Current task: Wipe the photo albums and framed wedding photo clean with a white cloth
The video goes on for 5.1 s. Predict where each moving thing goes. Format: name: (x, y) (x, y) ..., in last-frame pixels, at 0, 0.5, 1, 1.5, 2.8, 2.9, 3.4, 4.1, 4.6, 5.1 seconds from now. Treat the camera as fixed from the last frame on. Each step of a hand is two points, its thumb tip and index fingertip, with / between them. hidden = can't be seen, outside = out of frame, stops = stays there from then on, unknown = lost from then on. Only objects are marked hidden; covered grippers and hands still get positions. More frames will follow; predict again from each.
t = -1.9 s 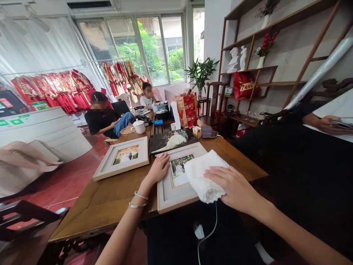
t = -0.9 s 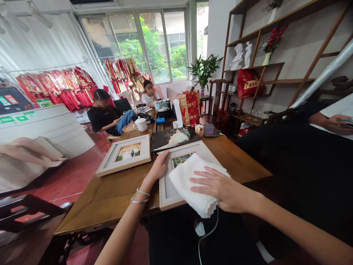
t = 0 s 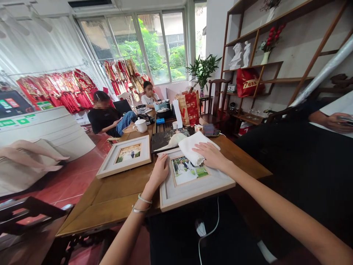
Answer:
folded white cloth: (197, 148) (200, 160) (200, 160) (181, 162) (201, 150) (205, 158) (195, 184) (210, 154) (179, 152) (187, 187)
right hand: (205, 158)/(193, 150) (213, 172)/(200, 167) (204, 173)/(190, 162) (181, 176)/(169, 168) (206, 162)/(190, 155) (214, 170)/(194, 163) (203, 205)/(178, 190) (209, 165)/(196, 158) (182, 162)/(169, 161) (199, 199)/(173, 196)

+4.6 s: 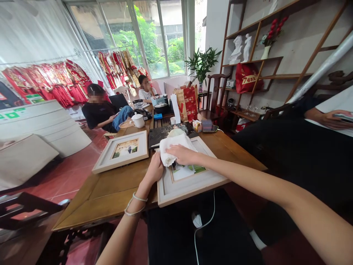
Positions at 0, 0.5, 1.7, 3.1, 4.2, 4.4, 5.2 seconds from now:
folded white cloth: (176, 148) (183, 182) (188, 177) (210, 172) (200, 175) (200, 177) (184, 156)
right hand: (178, 158)/(166, 156) (195, 194)/(169, 191) (204, 190)/(176, 184) (226, 186)/(203, 174) (210, 192)/(190, 180) (208, 197)/(188, 182) (186, 170)/(172, 162)

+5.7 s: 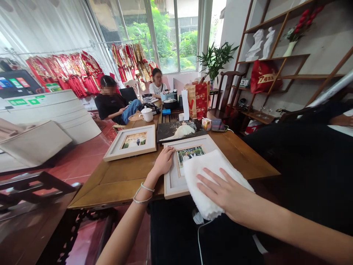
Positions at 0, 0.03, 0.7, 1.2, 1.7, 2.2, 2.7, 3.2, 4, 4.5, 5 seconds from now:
folded white cloth: (214, 183) (214, 183) (210, 138) (222, 169) (211, 145) (200, 151) (213, 188) (200, 147) (200, 181) (195, 149) (185, 163)
right hand: (226, 199)/(197, 187) (226, 198)/(198, 186) (211, 149)/(199, 140) (233, 187)/(208, 174) (210, 157)/(198, 146) (201, 163)/(186, 155) (225, 206)/(197, 195) (200, 158)/(189, 152) (211, 197)/(191, 192) (196, 161)/(183, 154) (190, 177)/(175, 171)

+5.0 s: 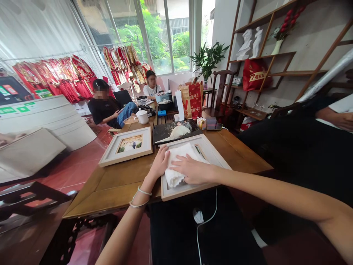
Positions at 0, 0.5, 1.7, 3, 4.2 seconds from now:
folded white cloth: (180, 163) (220, 183) (212, 176) (210, 174) (205, 171)
left hand: (168, 150)/(171, 147) (171, 156)/(174, 151) (171, 156)/(176, 153) (170, 156)/(174, 150) (170, 156)/(175, 150)
right hand: (186, 177)/(171, 172) (227, 205)/(200, 190) (224, 190)/(205, 184) (223, 190)/(198, 177) (216, 184)/(194, 175)

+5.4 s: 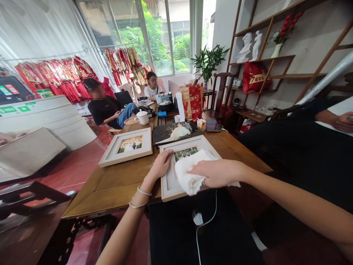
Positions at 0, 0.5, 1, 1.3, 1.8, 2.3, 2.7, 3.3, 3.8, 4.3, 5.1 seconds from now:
folded white cloth: (197, 170) (200, 162) (202, 142) (208, 158) (205, 156) (200, 146) (207, 171) (198, 146) (195, 164) (198, 161) (191, 165)
right hand: (204, 181)/(188, 180) (208, 174)/(190, 168) (204, 153)/(192, 148) (213, 170)/(198, 167) (210, 170)/(193, 162) (202, 157)/(188, 153) (214, 182)/(196, 178) (199, 158)/(184, 149) (204, 174)/(185, 170) (204, 173)/(184, 166) (200, 174)/(182, 173)

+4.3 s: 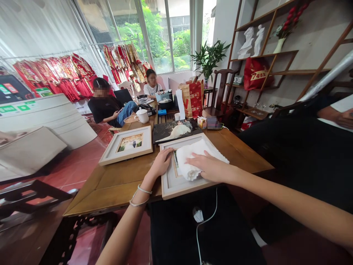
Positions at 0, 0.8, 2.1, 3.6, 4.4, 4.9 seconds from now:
folded white cloth: (199, 159) (191, 163) (188, 148) (200, 143) (203, 157) (200, 141)
right hand: (204, 171)/(185, 164) (200, 172)/(182, 171) (190, 158)/(177, 155) (200, 153)/(189, 152) (206, 168)/(194, 167) (201, 150)/(188, 145)

